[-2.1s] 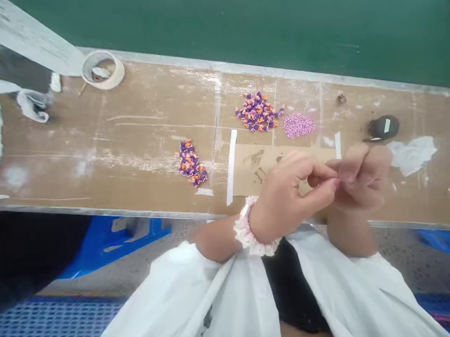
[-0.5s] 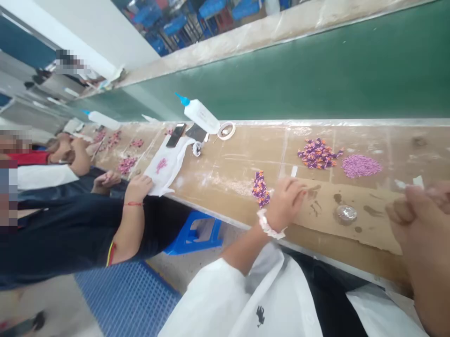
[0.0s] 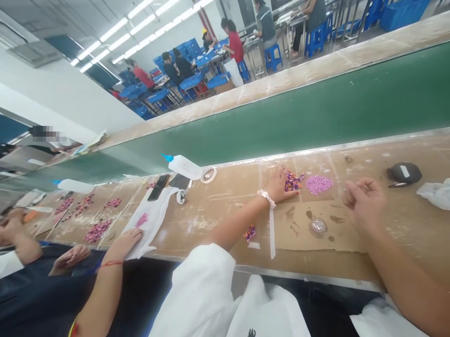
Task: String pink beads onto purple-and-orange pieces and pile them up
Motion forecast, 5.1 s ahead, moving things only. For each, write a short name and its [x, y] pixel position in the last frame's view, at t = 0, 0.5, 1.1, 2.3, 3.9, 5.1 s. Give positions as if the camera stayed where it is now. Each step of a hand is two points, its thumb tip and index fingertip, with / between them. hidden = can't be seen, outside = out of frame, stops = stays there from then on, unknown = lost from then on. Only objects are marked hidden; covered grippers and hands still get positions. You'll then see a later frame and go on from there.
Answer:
heap of purple-and-orange pieces: [291, 182] [286, 175] [285, 173] [348, 126] stops
left hand: [297, 193]/[289, 167] [298, 186]/[301, 185] [286, 184]/[287, 183] [271, 143]/[267, 134] unknown
right hand: [345, 181]/[360, 188] [347, 177]/[361, 185] [344, 179]/[357, 186] [343, 179]/[349, 190] [322, 179]/[337, 163] [325, 186]/[347, 168]

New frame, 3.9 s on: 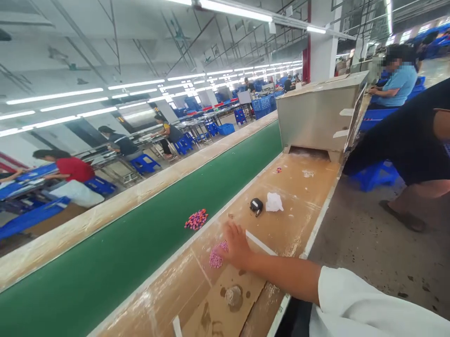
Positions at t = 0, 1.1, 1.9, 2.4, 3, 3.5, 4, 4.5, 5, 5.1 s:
small purple-and-orange piece: hidden hidden hidden hidden hidden hidden hidden outside [210, 305] [210, 306]

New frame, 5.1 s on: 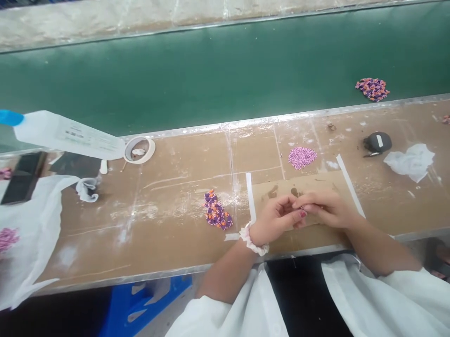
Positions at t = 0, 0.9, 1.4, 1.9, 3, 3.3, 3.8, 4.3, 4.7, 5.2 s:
small purple-and-orange piece: [300, 209] [284, 176] [293, 181] [303, 184] [307, 194] [306, 193] [304, 193] [307, 196] [310, 195] [284, 172]
left hand: [308, 213]/[300, 213] [289, 176]/[287, 184] [300, 183]/[298, 186] [306, 190]/[307, 192] [314, 198]/[309, 200] [313, 197]/[308, 199] [311, 197]/[306, 200] [308, 198]/[307, 203] [310, 198]/[309, 202] [289, 175]/[290, 178]
right hand: [305, 208]/[293, 209] [316, 147]/[312, 146] [327, 144]/[323, 146] [308, 191]/[306, 192] [309, 200]/[312, 197] [311, 199]/[311, 196] [308, 199]/[310, 199] [310, 198]/[311, 200] stops

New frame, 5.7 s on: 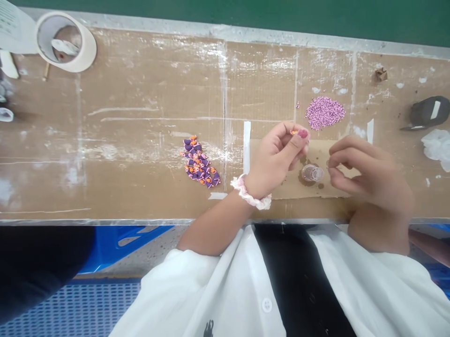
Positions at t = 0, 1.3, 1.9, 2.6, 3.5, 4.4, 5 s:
small purple-and-orange piece: [297, 133] [314, 158] [278, 137] [254, 123] stops
small purple-and-orange piece: hidden hidden hidden hidden [301, 143] [320, 155] [317, 157]
thin metal needle: [326, 168] [328, 166] hidden hidden hidden [325, 149] [323, 154]
left hand: [315, 127]/[305, 142] [352, 164]/[319, 169] [258, 109]/[248, 100] [193, 128]/[188, 128] [313, 138]/[305, 132] [337, 157]/[320, 156] [338, 157]/[314, 161]
right hand: [327, 170]/[333, 174] [328, 168]/[323, 176] [338, 150]/[345, 150] [344, 131]/[339, 138] [316, 131]/[315, 136] [325, 154]/[326, 157] [320, 156]/[324, 160]

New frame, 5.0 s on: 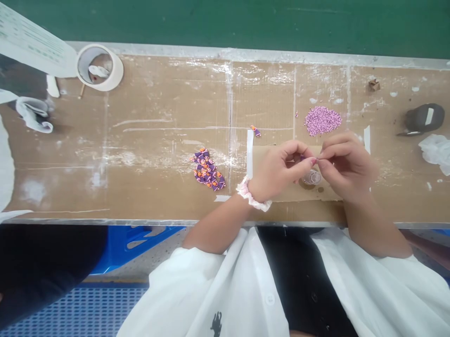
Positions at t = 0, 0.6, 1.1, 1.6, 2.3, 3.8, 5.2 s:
small purple-and-orange piece: [313, 161] [309, 161] [309, 164] [290, 136] [311, 158] hidden hidden
thin metal needle: [319, 158] [321, 160] [328, 165] [312, 173] [322, 168] hidden hidden
left hand: [330, 161]/[311, 165] [322, 163]/[313, 168] [326, 163]/[320, 166] [305, 140]/[296, 124] [324, 159]/[321, 157] [273, 127]/[270, 122] [290, 135]/[291, 130]
right hand: [316, 160]/[320, 164] [319, 161]/[324, 167] [329, 164]/[336, 170] [313, 176]/[319, 182] [323, 168]/[325, 175] [333, 138]/[328, 139] [328, 133]/[330, 136]

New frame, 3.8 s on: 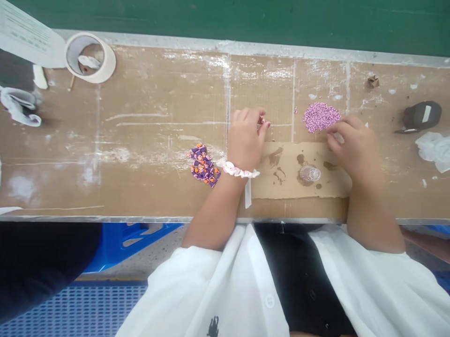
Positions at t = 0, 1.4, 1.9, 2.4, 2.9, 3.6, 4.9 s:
small purple-and-orange piece: hidden [279, 129] [316, 155] [317, 159] [324, 162] [317, 156] [318, 155]
thin metal needle: hidden hidden [321, 154] [322, 159] [330, 161] [323, 157] hidden
left hand: [272, 123]/[269, 118] [288, 130]/[290, 126] [326, 159]/[319, 162] [321, 161]/[314, 164] [328, 164]/[324, 165] [327, 158]/[321, 160] [318, 161]/[321, 163]
right hand: [332, 135]/[326, 136] [327, 130]/[328, 133] [321, 159]/[323, 158] [318, 160]/[323, 163] [327, 160]/[333, 164] [320, 160]/[322, 160] [320, 156]/[322, 161]

